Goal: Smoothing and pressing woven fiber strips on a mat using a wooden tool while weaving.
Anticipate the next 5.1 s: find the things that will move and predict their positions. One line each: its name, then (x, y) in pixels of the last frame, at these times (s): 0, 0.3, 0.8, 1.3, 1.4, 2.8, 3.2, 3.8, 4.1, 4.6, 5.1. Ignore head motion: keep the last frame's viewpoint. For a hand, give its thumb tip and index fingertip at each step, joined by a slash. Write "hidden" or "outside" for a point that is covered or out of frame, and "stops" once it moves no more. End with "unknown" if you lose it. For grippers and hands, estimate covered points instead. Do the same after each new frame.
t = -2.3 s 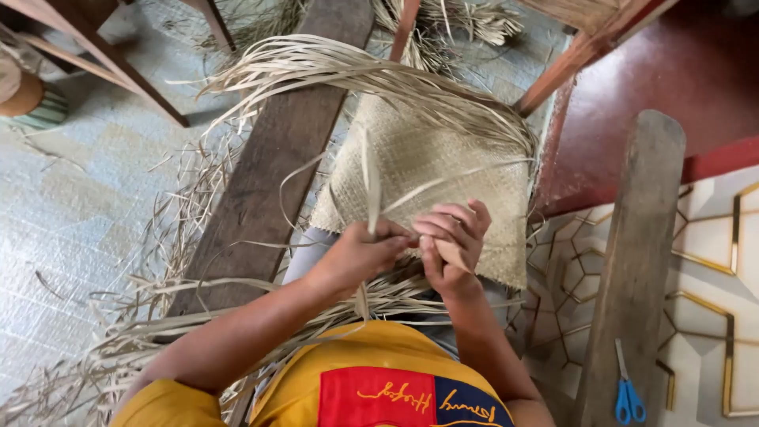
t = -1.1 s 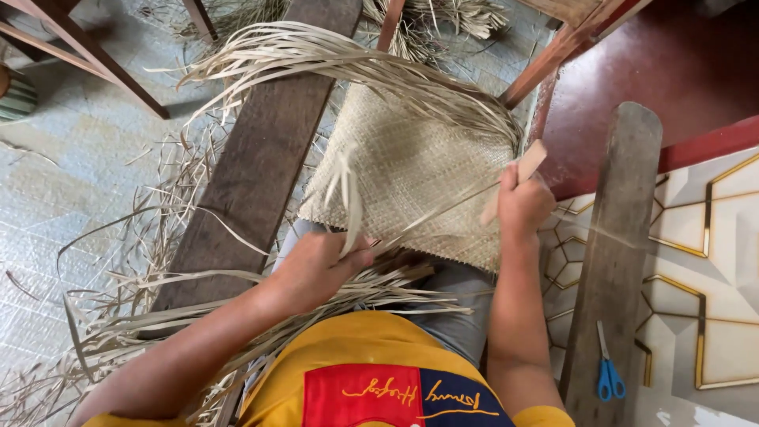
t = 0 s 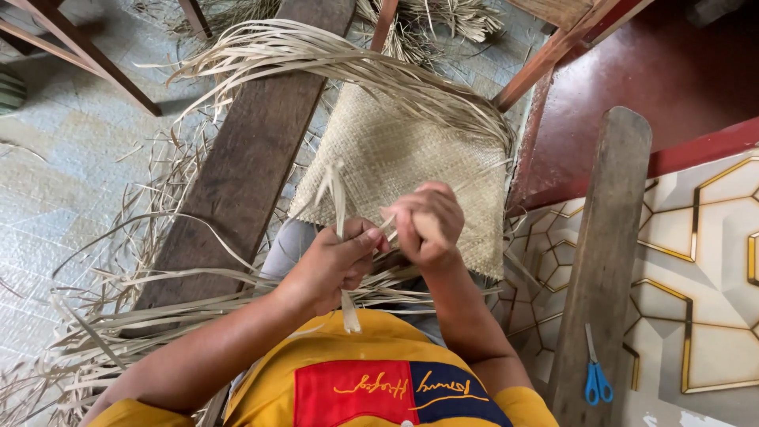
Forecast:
flat wooden smoothing tool: (427, 228) (486, 173) (556, 175) (386, 218) (409, 198) (366, 205) (441, 170) (467, 164) (412, 204) (490, 186) (435, 217)
small bunch of fiber strips: (340, 225) (312, 246) (225, 282) (333, 240) (323, 246) (341, 197) (292, 224) (105, 165) (377, 207) (241, 209) (359, 216)
left hand: (376, 232)/(381, 245) (349, 273)/(355, 287) (265, 311)/(233, 342) (344, 255)/(326, 259) (334, 267)/(317, 283) (369, 217)/(357, 217) (325, 260)/(328, 262) (176, 163)/(126, 120) (396, 241)/(373, 235) (295, 237)/(299, 248) (394, 228)/(403, 244)
right hand: (400, 210)/(394, 213) (483, 156)/(468, 167) (566, 161)/(544, 168) (369, 213)/(367, 220) (396, 188)/(403, 196) (346, 204)/(371, 209) (424, 164)/(435, 172) (464, 162)/(461, 182) (400, 199)/(414, 209) (478, 176)/(485, 195) (413, 207)/(408, 213)

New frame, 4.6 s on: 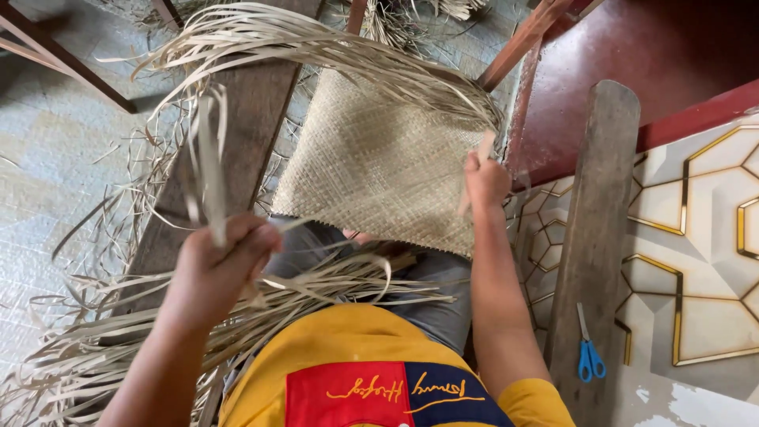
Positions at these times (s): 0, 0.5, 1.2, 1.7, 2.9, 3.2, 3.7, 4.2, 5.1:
flat wooden smoothing tool: (477, 170) (416, 206) (514, 181) (523, 183) (425, 187) (438, 181) (493, 170) (497, 184) (586, 176)
small bunch of fiber strips: (216, 208) (338, 208) (79, 238) (186, 218) (383, 196) (367, 191) (355, 206) (343, 200) (276, 148)
left hand: (270, 235)/(275, 246) (375, 219)/(386, 235) (141, 217)/(159, 229) (249, 206)/(264, 216) (383, 219)/(387, 200) (386, 211)/(386, 202) (376, 225)/(383, 232) (359, 223)/(362, 223) (279, 141)/(262, 81)
right hand: (464, 160)/(472, 179) (394, 196)/(390, 203) (520, 162)/(507, 177) (528, 167)/(522, 170) (402, 184)/(419, 194) (412, 181)/(430, 185) (475, 155)/(480, 167) (472, 170)/(470, 173) (563, 172)/(577, 162)

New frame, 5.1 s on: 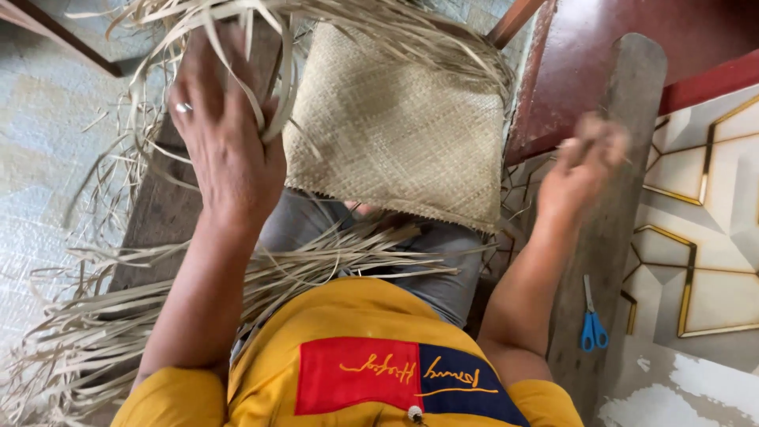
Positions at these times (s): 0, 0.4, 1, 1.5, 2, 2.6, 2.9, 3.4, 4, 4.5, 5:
flat wooden smoothing tool: (605, 142) (505, 164) (396, 188) (409, 173) (482, 146) (432, 221) (472, 149) (494, 147) (477, 147) (425, 176) (492, 143)
small bunch of fiber strips: (263, 113) (302, 107) (364, 165) (368, 168) (324, 187) (363, 183) (358, 196) (326, 198) (254, 151) (389, 172) (338, 195)
left hand: (267, 105)/(241, 33) (320, 128)/(319, 100) (362, 202)/(354, 194) (379, 185)/(355, 200) (339, 212)/(321, 227) (395, 196)/(401, 201) (381, 210)/(388, 212) (333, 215)/(310, 234) (267, 175)/(256, 193) (386, 210)/(377, 198) (356, 230)/(344, 235)
right hand: (580, 138)/(595, 127) (383, 201)/(386, 179) (397, 195)/(409, 186) (387, 168)/(391, 164) (475, 128)/(480, 150) (401, 194)/(391, 186) (456, 133)/(459, 140) (465, 129)/(519, 119) (466, 130)/(471, 151) (402, 169)/(410, 176) (483, 129)/(490, 147)

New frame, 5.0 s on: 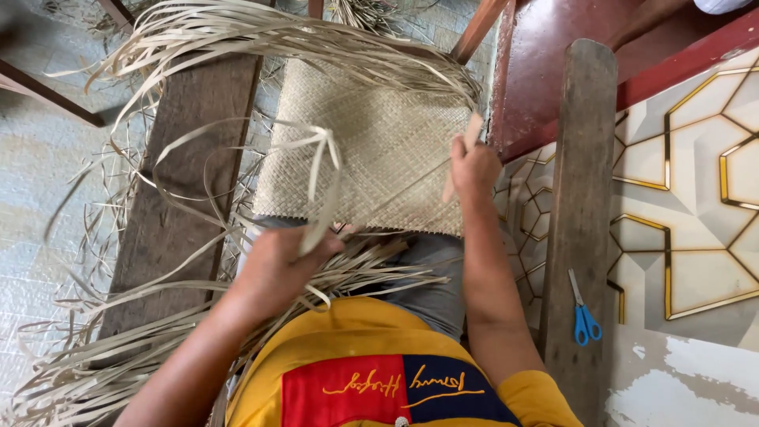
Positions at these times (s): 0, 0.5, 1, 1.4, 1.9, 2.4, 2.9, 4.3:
flat wooden smoothing tool: (464, 154) (405, 235) (466, 155) (457, 158) (408, 213) (427, 179) (489, 150) (402, 178)
small bunch of fiber strips: (320, 219) (335, 205) (313, 228) (280, 144) (382, 176) (380, 209) (314, 204) (372, 210)
left hand: (337, 251)/(326, 257) (361, 214)/(368, 222) (328, 246)/(317, 258) (258, 190)/(289, 150) (376, 222)/(384, 195) (380, 234)/(381, 229) (317, 223)/(318, 231) (383, 212)/(386, 214)
right hand: (453, 142)/(464, 158) (367, 215)/(360, 204) (459, 134)/(471, 141) (447, 144)/(442, 157) (385, 204)/(396, 214) (410, 165)/(413, 182) (481, 141)/(488, 143) (387, 177)/(404, 192)

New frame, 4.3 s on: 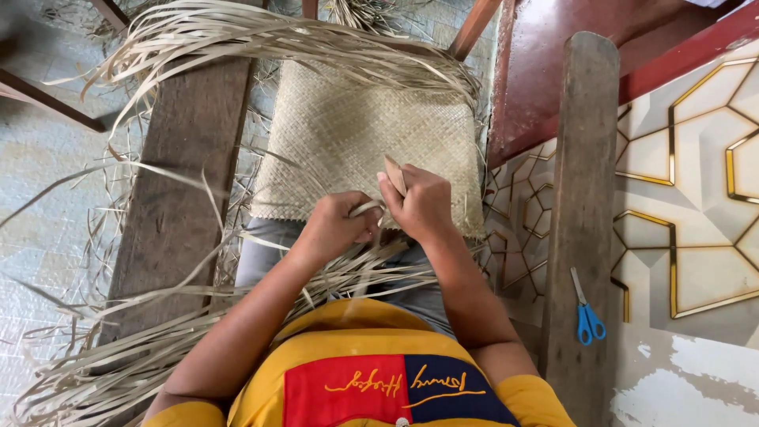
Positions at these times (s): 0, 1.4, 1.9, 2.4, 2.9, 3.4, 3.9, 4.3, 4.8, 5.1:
flat wooden smoothing tool: (395, 177) (434, 174) (401, 159) (437, 159) (430, 155) (416, 158) (405, 147) (460, 144) (399, 211) (431, 151)
small bunch of fiber strips: (365, 210) (325, 184) (337, 191) (318, 185) (309, 183) (343, 158) (360, 178) (309, 198) (344, 196) (344, 207)
left hand: (377, 212)/(380, 214) (349, 195)/(349, 190) (349, 204)/(351, 203) (329, 204)/(325, 201) (320, 204)/(310, 189) (357, 170)/(358, 150) (372, 185)/(366, 182) (315, 217)/(308, 216) (359, 200)/(364, 208) (363, 218)/(366, 226)
right hand: (380, 176)/(397, 192) (415, 162)/(409, 179) (385, 157)/(397, 169) (426, 140)/(417, 149) (410, 144)/(421, 167) (395, 158)/(410, 173) (384, 150)/(401, 161) (448, 139)/(458, 157) (376, 197)/(361, 189) (413, 132)/(434, 128)

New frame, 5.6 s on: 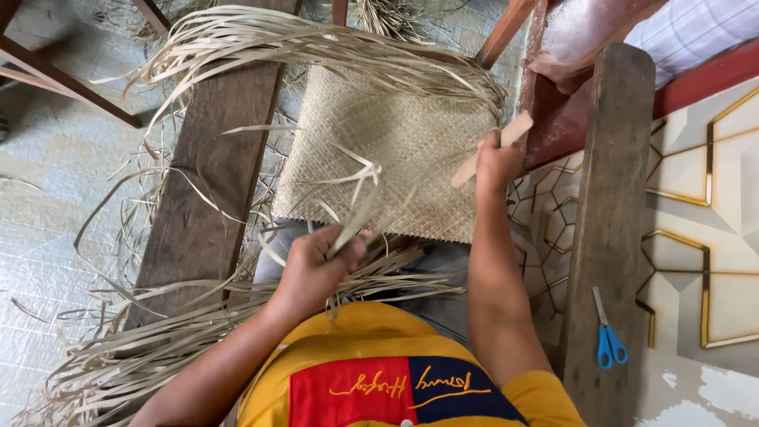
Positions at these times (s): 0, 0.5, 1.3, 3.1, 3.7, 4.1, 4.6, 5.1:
flat wooden smoothing tool: (492, 149) (402, 197) (463, 147) (502, 200) (513, 199) (695, 151) (677, 163) hidden
small bunch of fiber strips: (350, 228) (365, 205) (328, 260) (232, 174) (360, 163) (361, 140) (344, 150) (245, 127)
left hand: (361, 244)/(362, 254) (373, 205)/(369, 219) (342, 278)/(327, 294) (21, 166)/outside (216, 143)/(240, 124) (49, 122)/(76, 138) (120, 134)/(138, 148) (253, 132)/(249, 136)
right hand: (487, 136)/(481, 149) (377, 190)/(390, 184) (458, 130)/(455, 146) (468, 210)/(489, 215) (484, 214)/(513, 228) (676, 164)/(670, 151) (673, 152)/(657, 153) (518, 238)/(527, 234)

